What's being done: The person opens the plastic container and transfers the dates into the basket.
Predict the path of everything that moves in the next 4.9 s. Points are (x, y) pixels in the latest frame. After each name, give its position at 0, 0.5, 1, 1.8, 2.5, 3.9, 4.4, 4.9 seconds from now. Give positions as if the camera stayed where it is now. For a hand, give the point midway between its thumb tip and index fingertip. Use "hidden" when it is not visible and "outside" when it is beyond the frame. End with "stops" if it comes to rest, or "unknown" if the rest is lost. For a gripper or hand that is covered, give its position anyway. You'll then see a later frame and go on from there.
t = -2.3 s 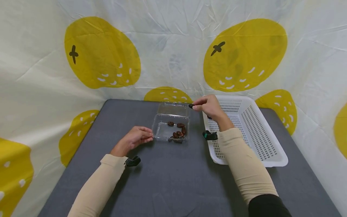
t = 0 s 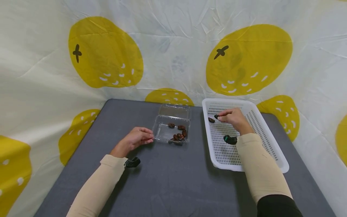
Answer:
dark brown date: (216, 116) (214, 118) (212, 121) (212, 125) (212, 129) stops
right hand: (222, 117) (219, 118) (217, 121) (218, 123) (217, 113) (182, 110) (177, 117) (174, 121)

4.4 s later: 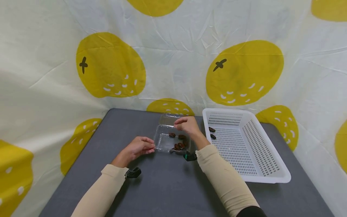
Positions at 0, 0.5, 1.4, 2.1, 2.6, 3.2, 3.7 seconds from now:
reddish-brown date: (172, 135) (172, 135) (169, 136) (168, 138) (166, 133) (165, 128) (168, 125)
right hand: (178, 125) (175, 129) (174, 135) (170, 137) (168, 135) (168, 130) (171, 126)

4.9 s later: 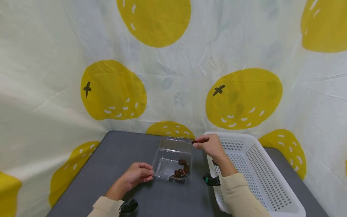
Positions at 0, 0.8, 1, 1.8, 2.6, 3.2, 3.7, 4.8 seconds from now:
reddish-brown date: (194, 142) (209, 145) (211, 145) (220, 149) (226, 161) stops
right hand: (198, 144) (213, 147) (215, 147) (224, 150) (232, 157) (221, 143) (198, 142) (172, 166)

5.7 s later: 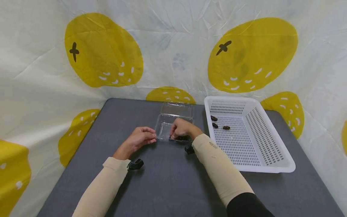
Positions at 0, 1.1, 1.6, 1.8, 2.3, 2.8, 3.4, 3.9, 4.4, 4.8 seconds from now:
reddish-brown date: (172, 137) (176, 122) (192, 116) (199, 115) (216, 114) (228, 116) (233, 118) (234, 120) (233, 121) (231, 125)
right hand: (175, 137) (180, 121) (196, 115) (203, 114) (222, 114) (233, 115) (238, 117) (239, 120) stops

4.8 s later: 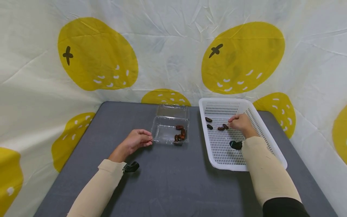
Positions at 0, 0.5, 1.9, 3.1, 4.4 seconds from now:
reddish-brown date: (176, 137) (176, 137) (176, 137) (173, 136) (169, 131)
right hand: (233, 123) (219, 111) (175, 130) (176, 136) (171, 127)

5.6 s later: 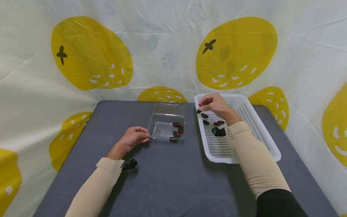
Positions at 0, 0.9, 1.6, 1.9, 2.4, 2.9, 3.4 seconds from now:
reddish-brown date: (199, 112) (219, 116) (223, 132) stops
right hand: (203, 107) (224, 113) (226, 120) (221, 114) (198, 110) (177, 124) (174, 133)

